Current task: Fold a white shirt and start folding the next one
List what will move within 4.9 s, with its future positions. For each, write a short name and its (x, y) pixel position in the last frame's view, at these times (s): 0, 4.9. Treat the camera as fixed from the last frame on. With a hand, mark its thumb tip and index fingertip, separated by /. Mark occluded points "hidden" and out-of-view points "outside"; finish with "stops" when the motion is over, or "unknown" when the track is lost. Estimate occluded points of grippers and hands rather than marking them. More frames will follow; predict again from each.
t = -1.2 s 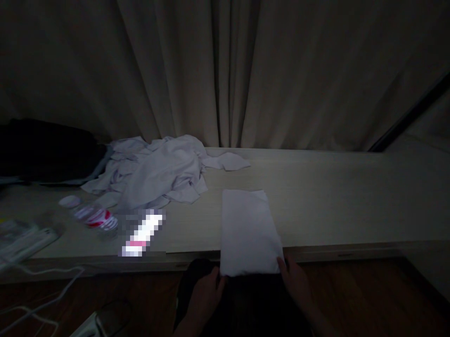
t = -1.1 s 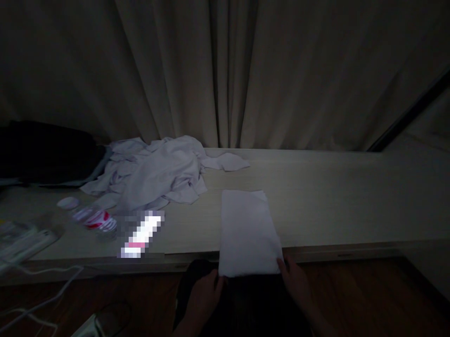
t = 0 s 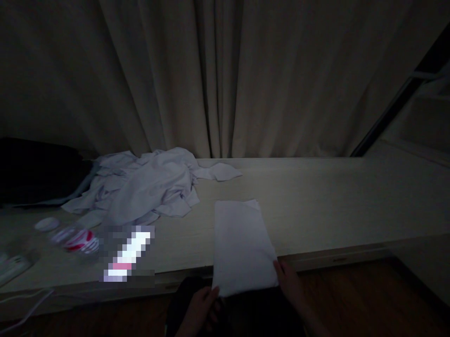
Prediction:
right hand: (276, 261)/(274, 267) (221, 210)/(222, 214)

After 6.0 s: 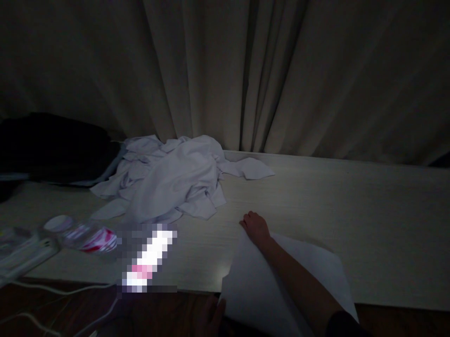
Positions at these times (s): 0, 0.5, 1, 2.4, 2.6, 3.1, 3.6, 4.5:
folded white shirt: (283, 282) (283, 283) (282, 281) (268, 260) (264, 258) (265, 260) (264, 255) (265, 255)
left hand: (226, 296)/(224, 308) (225, 300)/(224, 312) (226, 297)/(223, 303) (245, 258)/(240, 242) (250, 248)/(244, 229) (249, 241)/(241, 223) (249, 233)/(242, 217) (249, 260)/(246, 241)
right hand: (241, 221)/(244, 221) (243, 218)/(244, 219) (265, 215)/(264, 213) (297, 246)/(298, 232) (288, 238)/(289, 224) (289, 239)/(289, 223) (280, 233)/(281, 218) (285, 257)/(284, 238)

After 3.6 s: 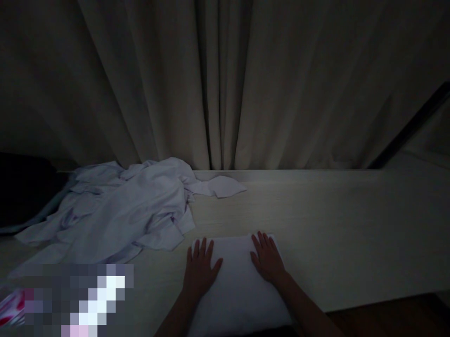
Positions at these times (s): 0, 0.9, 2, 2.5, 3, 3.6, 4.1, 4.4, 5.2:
folded white shirt: (237, 283) (236, 282) (237, 282) (236, 282) (237, 280) (239, 282) (239, 282) (238, 284) (243, 294)
left hand: (220, 260)/(213, 242) (220, 292)/(217, 269) outside/(203, 306) outside/(201, 312) outside/(201, 309) outside/(229, 314) outside/(206, 311) outside/(206, 309) outside/(187, 319)
right hand: (252, 253)/(253, 236) (256, 281)/(256, 259) (270, 307)/(271, 280) (273, 323)/(272, 284) (291, 315)/(274, 287) (263, 328)/(250, 305) (282, 332)/(264, 302) (296, 330)/(272, 297) (305, 319)/(298, 296)

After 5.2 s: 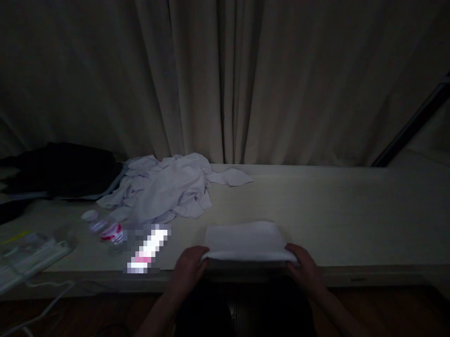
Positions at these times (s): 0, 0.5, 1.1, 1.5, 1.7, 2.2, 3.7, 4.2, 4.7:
left hand: (205, 260)/(209, 252) (211, 208)/(206, 203) (218, 247)/(218, 236) (257, 272)/(257, 284) (272, 271)/(273, 281) (265, 259)/(269, 259) (208, 224)/(207, 224) (216, 215)/(214, 219) (214, 215)/(211, 218)
right hand: (290, 262)/(286, 249) (284, 208)/(286, 202) (280, 235)/(281, 232) (285, 247)/(288, 257) (286, 261)/(287, 257) (292, 263)/(284, 257) (290, 275)/(286, 282) unknown

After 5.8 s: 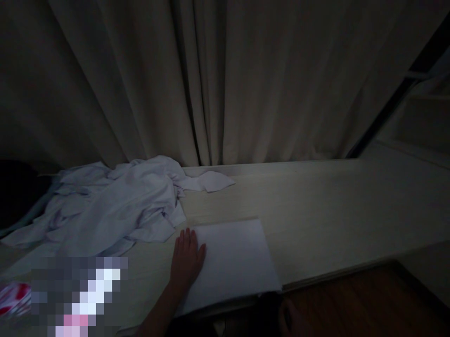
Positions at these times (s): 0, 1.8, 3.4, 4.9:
left hand: (205, 247)/(196, 233) (256, 280)/(260, 289) (189, 324)/(196, 301) (190, 232)/(190, 237)
right hand: (281, 306)/(279, 311) (276, 273)/(275, 285) (278, 283)/(277, 268) (247, 271)/(247, 251)

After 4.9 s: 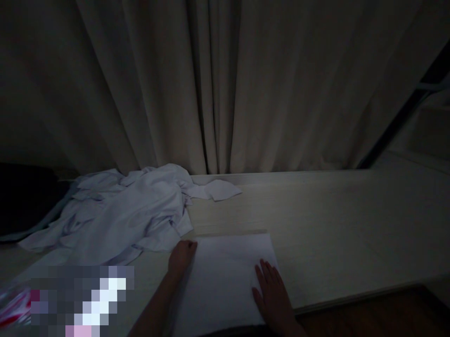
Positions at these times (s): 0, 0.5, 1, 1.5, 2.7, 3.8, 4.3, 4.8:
folded white shirt: (229, 283) (227, 281) (232, 280) (234, 280) (237, 282) (226, 274) (238, 289) (239, 284)
left hand: (197, 242)/(196, 248) (193, 238)/(193, 244) (191, 240)/(193, 244) (195, 241)/(194, 251) (209, 258)/(203, 242) (218, 311)/(220, 286) (206, 312)/(208, 305) outside
right hand: (256, 289)/(255, 267) (256, 288)/(256, 266) (268, 243)/(268, 238) (268, 231)/(267, 237) (254, 250)/(257, 234) (269, 241)/(268, 246) (290, 299)/(293, 310) (291, 317)/(288, 311)

